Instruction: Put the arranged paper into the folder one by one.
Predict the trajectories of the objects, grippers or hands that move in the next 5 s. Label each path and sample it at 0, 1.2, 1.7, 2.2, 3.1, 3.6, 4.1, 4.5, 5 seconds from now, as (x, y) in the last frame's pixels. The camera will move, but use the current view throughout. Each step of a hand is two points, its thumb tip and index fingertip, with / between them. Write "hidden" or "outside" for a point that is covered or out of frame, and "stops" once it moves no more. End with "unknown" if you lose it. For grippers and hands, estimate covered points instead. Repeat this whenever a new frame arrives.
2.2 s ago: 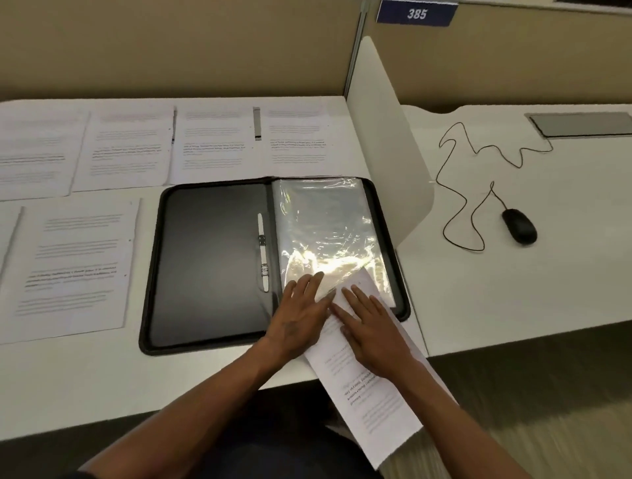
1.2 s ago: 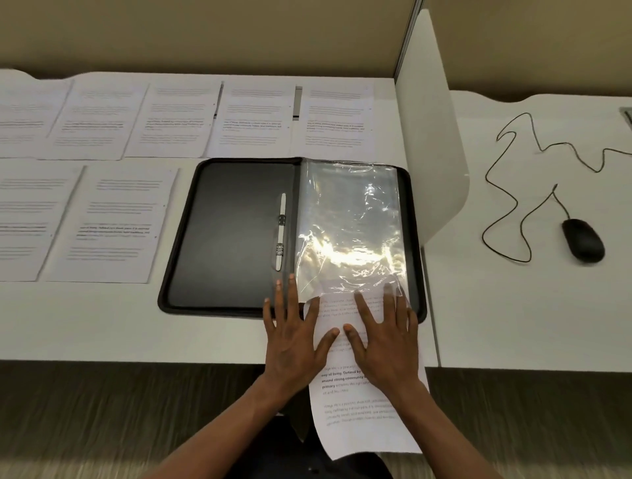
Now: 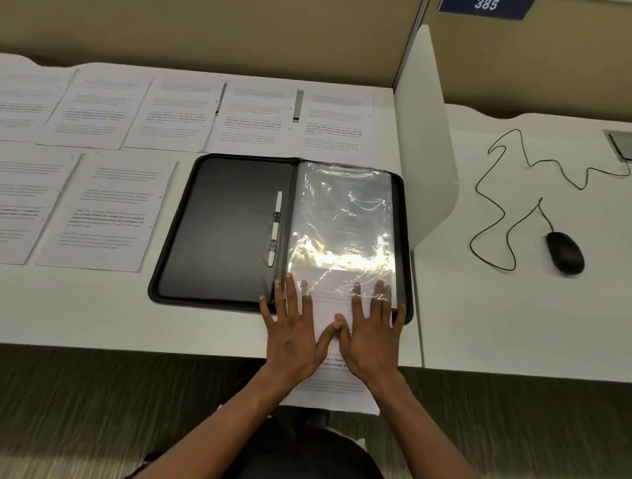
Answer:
printed paper sheet: (338, 336) (336, 294) (328, 266) (327, 228) (308, 215) (231, 222) (209, 225) (166, 218) (166, 218)
clear plastic sleeve: (342, 232) (342, 232) (343, 232) (343, 235) (315, 225) (236, 228) (222, 235) (188, 232) (188, 232)
left hand: (334, 321)/(302, 283) (331, 323)/(322, 288) (325, 322)/(321, 284) (320, 321)/(319, 280) (308, 310)/(276, 264) (218, 261)/(212, 253) (192, 286)/(158, 250) (106, 220)/(64, 182) (25, 181)/outside
right hand: (341, 316)/(360, 287) (324, 313)/(329, 289) (319, 289)/(326, 263) (318, 263)/(324, 248) (313, 243)/(319, 228) (292, 263)/(299, 244) (253, 256)/(262, 232) (139, 196)/(148, 147) (66, 149)/(58, 83)

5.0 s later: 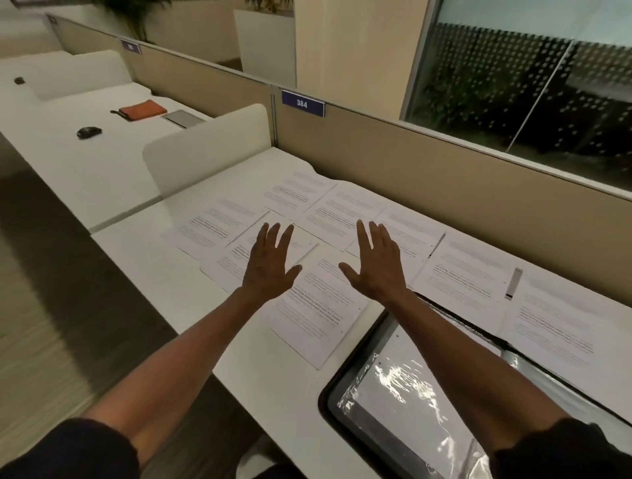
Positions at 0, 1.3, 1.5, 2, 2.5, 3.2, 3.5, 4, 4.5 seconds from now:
printed paper sheet: (294, 193) (294, 193) (295, 191) (294, 189) (297, 186) (298, 179) (294, 178) (289, 200) (379, 340)
left hand: (299, 269)/(286, 229) (281, 202)/(264, 181) (281, 201)/(264, 181) (284, 191)/(263, 178) (296, 197)/(280, 180) (288, 186)/(266, 171) (282, 178)/(255, 166) (285, 202)/(248, 186) (343, 353)/(305, 316)
right hand: (340, 263)/(364, 222) (287, 211)/(302, 194) (288, 216)/(302, 199) (283, 215)/(292, 207) (281, 215)/(290, 204) (287, 215)/(290, 206) (294, 192)/(307, 191) (320, 198)/(321, 200) (411, 358)/(440, 333)

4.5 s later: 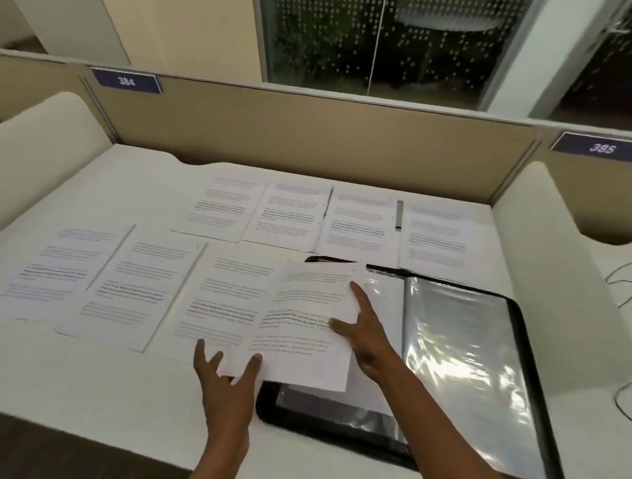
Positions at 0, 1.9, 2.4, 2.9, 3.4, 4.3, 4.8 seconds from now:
printed paper sheet: (301, 324) outside outside outside outside outside outside
clear plastic sleeve: (469, 370) (454, 350) (466, 364) (480, 373) (495, 388) stops
left hand: (265, 358)/(210, 338) (443, 464)/(438, 468) (471, 449)/(463, 446) (486, 477)/(484, 473) outside outside/(468, 470) outside/(458, 446)
right hand: (334, 330)/(354, 292) outside outside outside outside outside outside

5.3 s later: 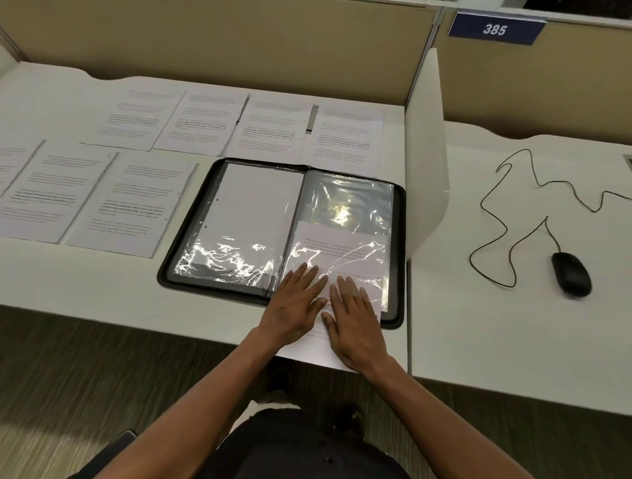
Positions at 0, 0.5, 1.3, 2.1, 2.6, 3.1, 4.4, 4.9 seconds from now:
printed paper sheet: (331, 291) (330, 269) (328, 222) (325, 219) (307, 199) (245, 208) (249, 215) (249, 215)
clear plastic sleeve: (343, 237) (340, 236) (339, 234) (334, 230) (308, 211) (243, 219) stops
left hand: (323, 298)/(324, 274) (312, 287)/(318, 276) (313, 284)/(322, 270) (300, 265)/(309, 256) (287, 263)/(259, 218) (211, 241)/(206, 236) (129, 141)/(110, 126) (124, 133)/(88, 121)
right hand: (326, 311)/(333, 283) (321, 302)/(327, 283) (314, 277)/(323, 265) (341, 266)/(351, 267) (296, 211)/(304, 195) (272, 227)/(277, 218) (151, 149)/(158, 115) (148, 152)/(158, 124)

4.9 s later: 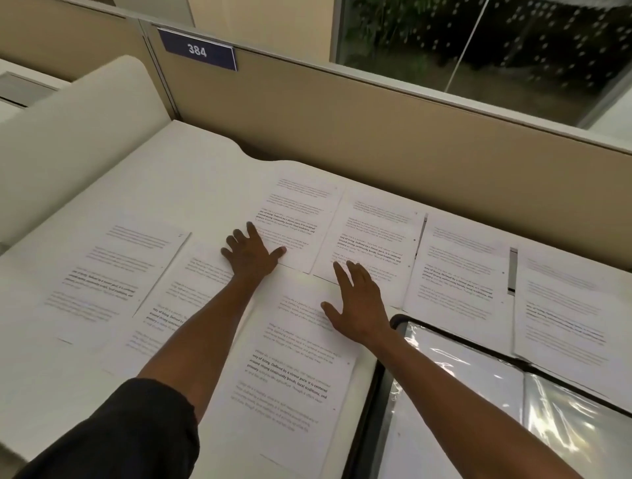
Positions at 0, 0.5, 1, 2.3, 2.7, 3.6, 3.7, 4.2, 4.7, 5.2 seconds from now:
printed paper sheet: (291, 219) (265, 207) (339, 282) outside outside outside outside outside outside outside
clear plastic sleeve: (583, 430) (583, 430) (583, 430) (583, 430) (583, 430) (565, 478) outside outside outside outside
left hand: (284, 249)/(246, 226) (258, 226)/(229, 212) (318, 314)/(275, 289) outside outside outside outside outside outside outside
right hand: (323, 301)/(339, 262) (313, 284)/(336, 257) (358, 293)/(359, 282) outside outside outside outside outside outside outside

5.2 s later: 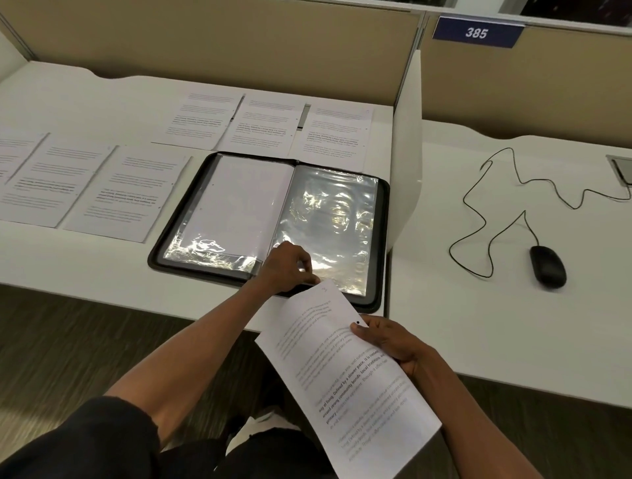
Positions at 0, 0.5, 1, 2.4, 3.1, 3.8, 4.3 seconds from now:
printed paper sheet: (348, 377) (350, 376) (355, 374) (335, 366) (310, 341) (307, 335) (305, 331)
left hand: (322, 283)/(310, 277) (323, 278)/(309, 277) (319, 284)/(309, 282) (281, 339)/(261, 325) (270, 319)/(267, 304) (269, 309)/(260, 288) (290, 300)/(274, 277)
right hand: (353, 326)/(343, 328) (354, 322)/(345, 325) (366, 321)/(358, 321) (364, 316)/(356, 321) (318, 330)/(319, 312) (309, 327)/(313, 295) (311, 327)/(321, 300)

